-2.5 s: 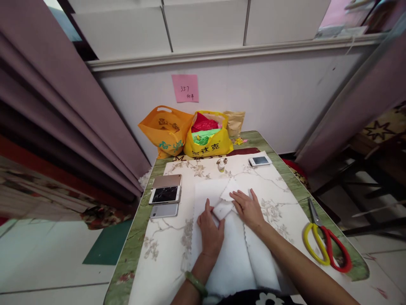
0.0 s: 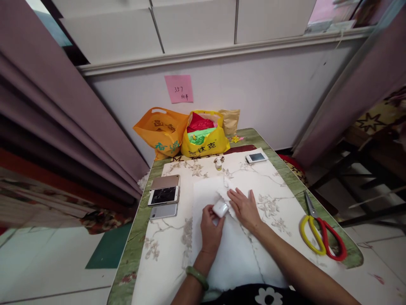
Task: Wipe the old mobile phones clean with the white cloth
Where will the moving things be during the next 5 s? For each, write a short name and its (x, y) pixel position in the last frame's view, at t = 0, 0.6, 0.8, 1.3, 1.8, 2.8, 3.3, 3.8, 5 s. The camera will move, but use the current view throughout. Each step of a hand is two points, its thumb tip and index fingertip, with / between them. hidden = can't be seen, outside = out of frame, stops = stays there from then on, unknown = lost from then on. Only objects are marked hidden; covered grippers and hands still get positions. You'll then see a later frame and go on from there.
white keypad mobile phone: (220, 208) (222, 207) (222, 205) (222, 202) (222, 199) (233, 207) (221, 210) hidden (215, 219)
white cloth with zigzag edge: (235, 246) (236, 245) (235, 244) (238, 243) (237, 238) (236, 240) (235, 242) (226, 248) (227, 244)
left hand: (223, 217)/(215, 207) (221, 214)/(220, 215) (220, 215)/(220, 218) (219, 212)/(219, 211) (220, 211)/(218, 200) (228, 217)/(235, 208) (216, 205)/(228, 208) (216, 209)/(220, 205) (214, 207)/(218, 200)
right hand: (231, 204)/(224, 194) (236, 201)/(229, 194) (227, 211)/(217, 206) (240, 186)/(237, 190) (244, 190)/(234, 191) unknown

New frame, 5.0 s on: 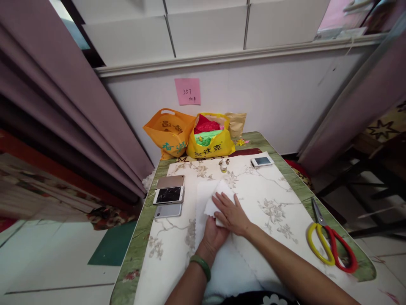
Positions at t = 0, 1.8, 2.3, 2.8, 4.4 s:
white keypad mobile phone: (220, 221) hidden hidden hidden (224, 212)
white cloth with zigzag edge: (232, 247) (225, 251) (226, 252) (229, 246) (242, 247)
right hand: (216, 214)/(213, 198) (211, 220)/(208, 203) (204, 203)/(204, 194) (211, 192)/(211, 184) (255, 181)/(251, 185)

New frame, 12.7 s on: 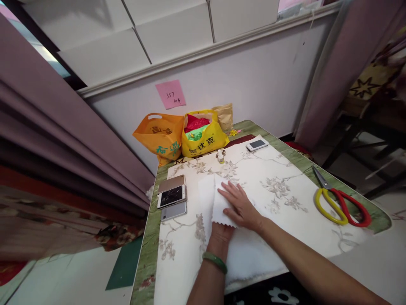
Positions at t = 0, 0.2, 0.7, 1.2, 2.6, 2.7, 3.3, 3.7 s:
white keypad mobile phone: hidden hidden (232, 208) hidden (228, 207) (229, 205) (224, 204) hidden
white cloth with zigzag edge: (239, 236) (240, 235) (244, 234) (239, 236) (246, 233) (246, 233) (240, 239) (233, 245)
right hand: (225, 212)/(220, 191) (229, 201)/(230, 180) (248, 179)/(241, 182) (226, 209)/(228, 182) (252, 176)/(239, 183) (252, 176)/(238, 183) (230, 206)/(222, 194) (222, 229)/(224, 206)

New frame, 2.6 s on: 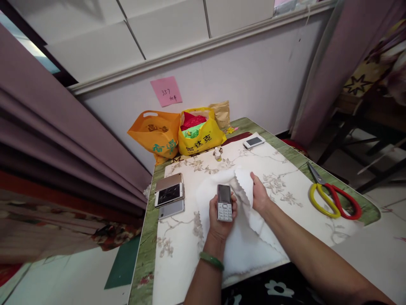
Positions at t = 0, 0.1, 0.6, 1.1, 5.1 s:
white cloth with zigzag edge: (242, 229) (242, 229) (236, 234) (230, 240) (246, 224)
left hand: (219, 195)/(231, 193) (220, 194)/(231, 192) (220, 194)/(225, 190) (217, 196)/(226, 196) (210, 194)/(222, 188)
right hand: (248, 172)/(236, 180) (249, 172)/(235, 180) (226, 202)/(219, 191) (219, 226)/(221, 203) (238, 168)/(234, 171)

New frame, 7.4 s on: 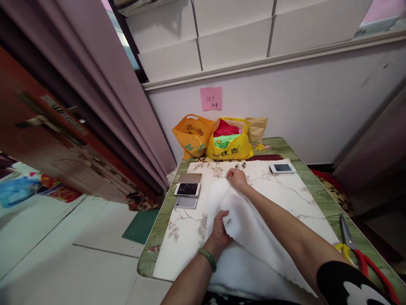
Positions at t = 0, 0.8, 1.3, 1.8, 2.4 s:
white keypad mobile phone: hidden (236, 215) (229, 216) (222, 218) (256, 196)
white cloth with zigzag edge: (246, 241) (255, 246) (245, 244) (241, 247) (257, 242)
left hand: (228, 211)/(237, 212) (219, 203)/(236, 202) (223, 204)/(234, 199) (219, 209)/(224, 204) (249, 211)/(243, 196)
right hand: (230, 176)/(227, 176) (259, 198)/(252, 201) (233, 217)/(230, 200) (241, 207)/(241, 195) (262, 208)/(258, 200)

